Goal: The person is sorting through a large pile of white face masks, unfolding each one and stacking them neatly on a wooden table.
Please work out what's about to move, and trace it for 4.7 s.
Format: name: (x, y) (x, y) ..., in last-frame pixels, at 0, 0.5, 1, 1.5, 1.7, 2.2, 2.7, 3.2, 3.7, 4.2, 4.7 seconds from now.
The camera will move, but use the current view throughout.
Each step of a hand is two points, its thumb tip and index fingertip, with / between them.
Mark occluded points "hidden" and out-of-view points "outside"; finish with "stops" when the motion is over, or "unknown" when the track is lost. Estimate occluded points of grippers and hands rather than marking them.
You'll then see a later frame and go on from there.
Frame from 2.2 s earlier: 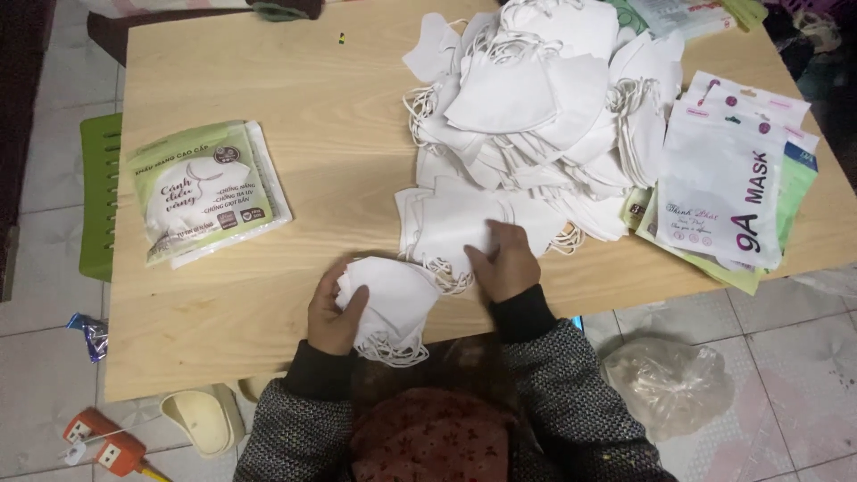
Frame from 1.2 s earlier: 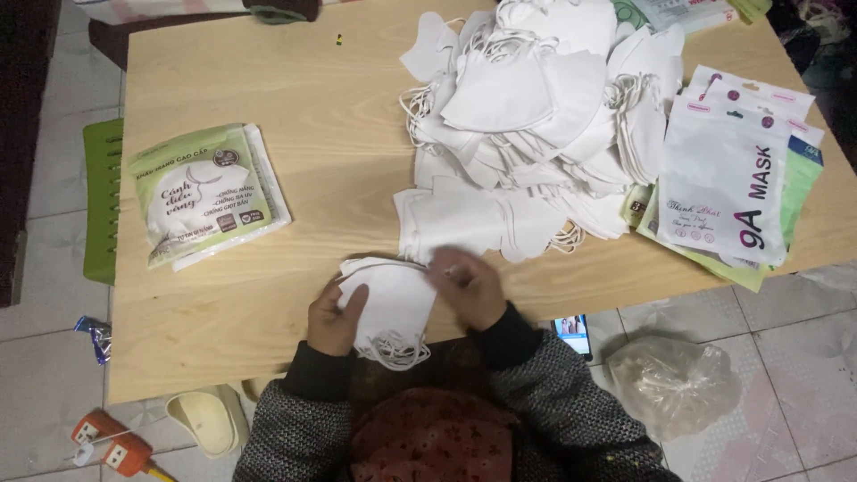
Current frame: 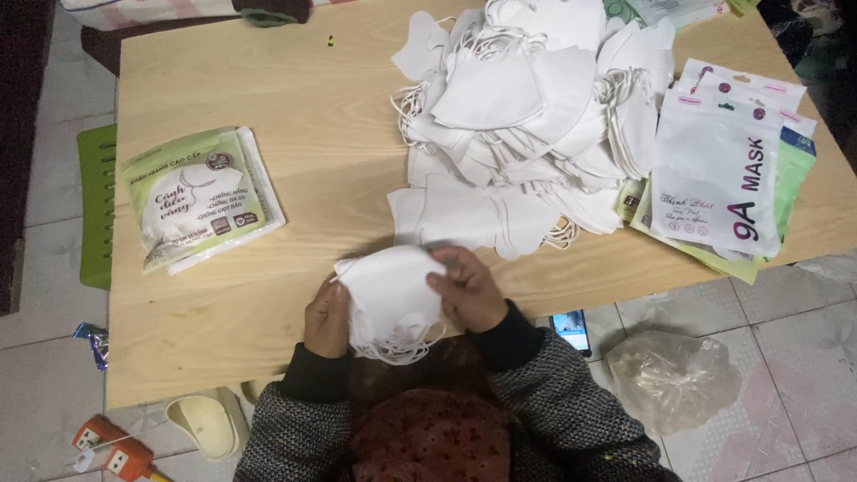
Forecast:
stack of white masks: (386, 315) (387, 313) (385, 308) (389, 305) (388, 305) (388, 306) (388, 306) (386, 316) (389, 306) (402, 286) (445, 255)
white face mask: (453, 218) (453, 218) (453, 218) (450, 220) (454, 227) (390, 294) (389, 295) hidden hidden hidden hidden
white face mask: hidden hidden hidden hidden hidden (432, 218) (429, 222) (416, 265) (391, 294) hidden hidden
small bunch of white masks: hidden hidden hidden hidden hidden hidden hidden hidden (428, 220) (471, 231) (464, 233)
left hand: (341, 284)/(358, 277) (347, 286)/(358, 278) (355, 287)/(353, 273) (357, 291)/(360, 280) (355, 289)/(360, 279) (360, 288)/(361, 283) (355, 287)/(336, 260) (344, 285)/(360, 284) (362, 289)/(362, 282) (382, 262)/(380, 255) (401, 219)/(406, 211)
right hand: (428, 273)/(433, 254) (433, 275)/(442, 265) (423, 281)/(434, 271) (484, 227)/(492, 220) (495, 229)/(497, 224) (440, 251)/(448, 232) (458, 227)/(468, 215) (454, 250)/(458, 234) (448, 225)/(468, 199) (515, 227)/(514, 222) (508, 231)/(507, 233)

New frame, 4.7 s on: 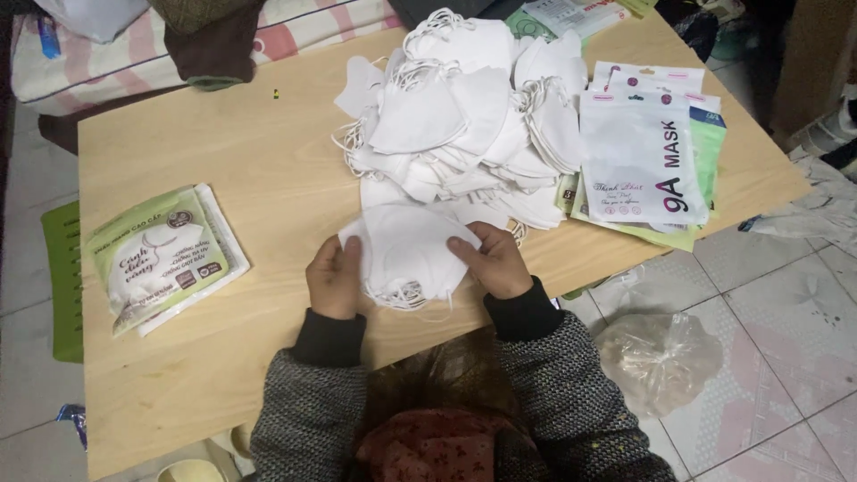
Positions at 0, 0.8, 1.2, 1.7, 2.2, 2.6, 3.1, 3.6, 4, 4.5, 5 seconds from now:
stack of white masks: (399, 268) (385, 253) stops
small bunch of white masks: (412, 245) (341, 268) (360, 302) (340, 315) (335, 325) (332, 325) (334, 325) (330, 333) (328, 324) (328, 327) (325, 336)
white face mask: hidden hidden hidden (392, 240) (337, 316) (335, 321) (337, 322) hidden hidden hidden hidden
white face mask: hidden hidden hidden hidden hidden (392, 243) (391, 246) (345, 309) (329, 318) (326, 321) hidden
white face mask: hidden hidden hidden hidden hidden hidden hidden hidden (386, 248) (385, 251) (322, 315)
left hand: (351, 241)/(355, 233) (298, 270)/(308, 258) (326, 294)/(323, 282) (311, 317)/(312, 303) (311, 312)/(314, 304) (315, 323)/(280, 304) (311, 327)/(307, 315) (285, 325)/(302, 316) (299, 330)/(277, 315) (298, 335)/(294, 317) (273, 330)/(296, 316)
right hand: (447, 236)/(448, 237) (465, 220)/(465, 223) (393, 262)/(398, 251) (413, 237)/(419, 225) (366, 307)/(370, 295) (401, 268)/(406, 257) (413, 264)/(407, 262) (379, 311)/(377, 307) (387, 297)/(381, 282) (406, 264)/(402, 254) (360, 325)/(355, 325)

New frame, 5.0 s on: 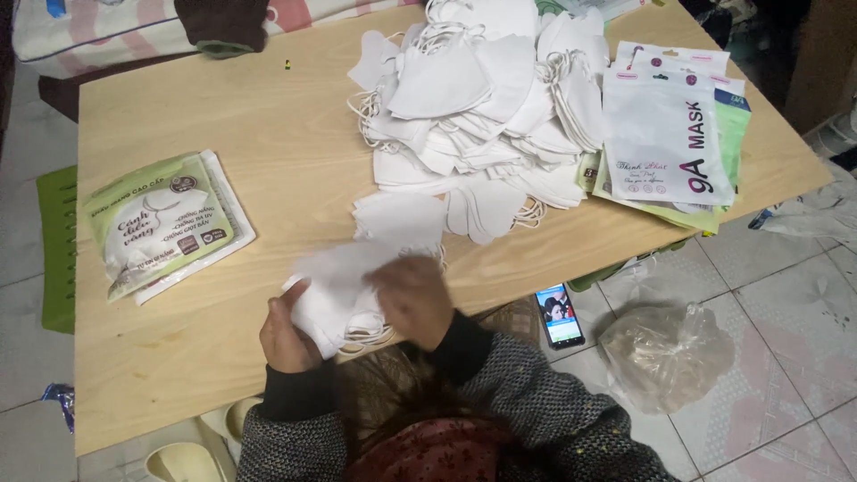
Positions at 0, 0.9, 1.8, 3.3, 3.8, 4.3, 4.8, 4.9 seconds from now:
white face mask: hidden hidden (397, 222) (397, 222) (401, 224) (341, 288) (348, 268) (347, 284)
left hand: (285, 295)/(309, 284) (300, 294)/(307, 284) (312, 298)/(307, 283) (312, 299)/(306, 287) (313, 299)/(309, 289) (304, 296)/(309, 290) (310, 301)/(291, 279) (301, 300)/(296, 279)
right hand: (377, 292)/(371, 294) (399, 250)/(391, 236) (415, 242)/(413, 236) (414, 254)/(412, 235) (429, 236)/(427, 228) (376, 309)/(371, 301) (386, 284)/(380, 280) (379, 292)/(371, 289)

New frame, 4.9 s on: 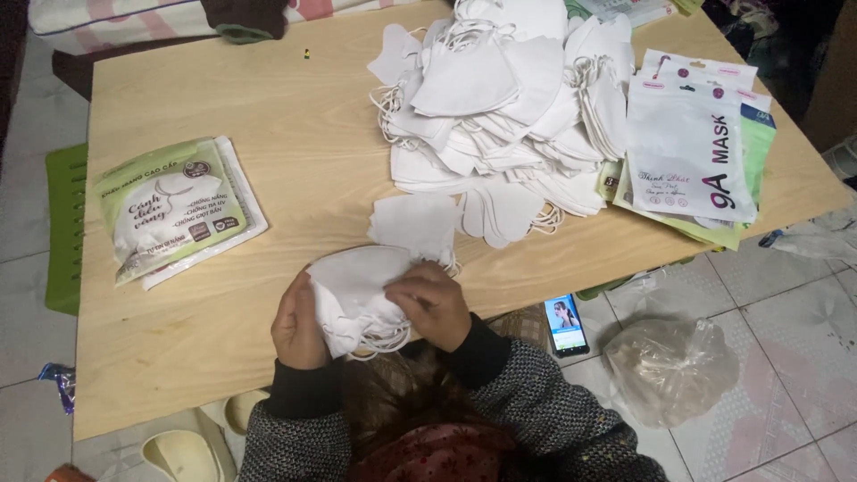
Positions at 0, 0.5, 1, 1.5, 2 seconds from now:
white face mask: (414, 221) (414, 221) (411, 226) (351, 282) (349, 279)
left hand: (312, 295)/(307, 274) (324, 296)/(321, 285) (323, 296)/(320, 284) (327, 293)/(325, 291) (321, 296)/(305, 276)
right hand: (392, 292)/(385, 288) (421, 259)/(421, 241) (447, 232)/(446, 226) (394, 283)/(385, 273) (433, 240)/(430, 229)

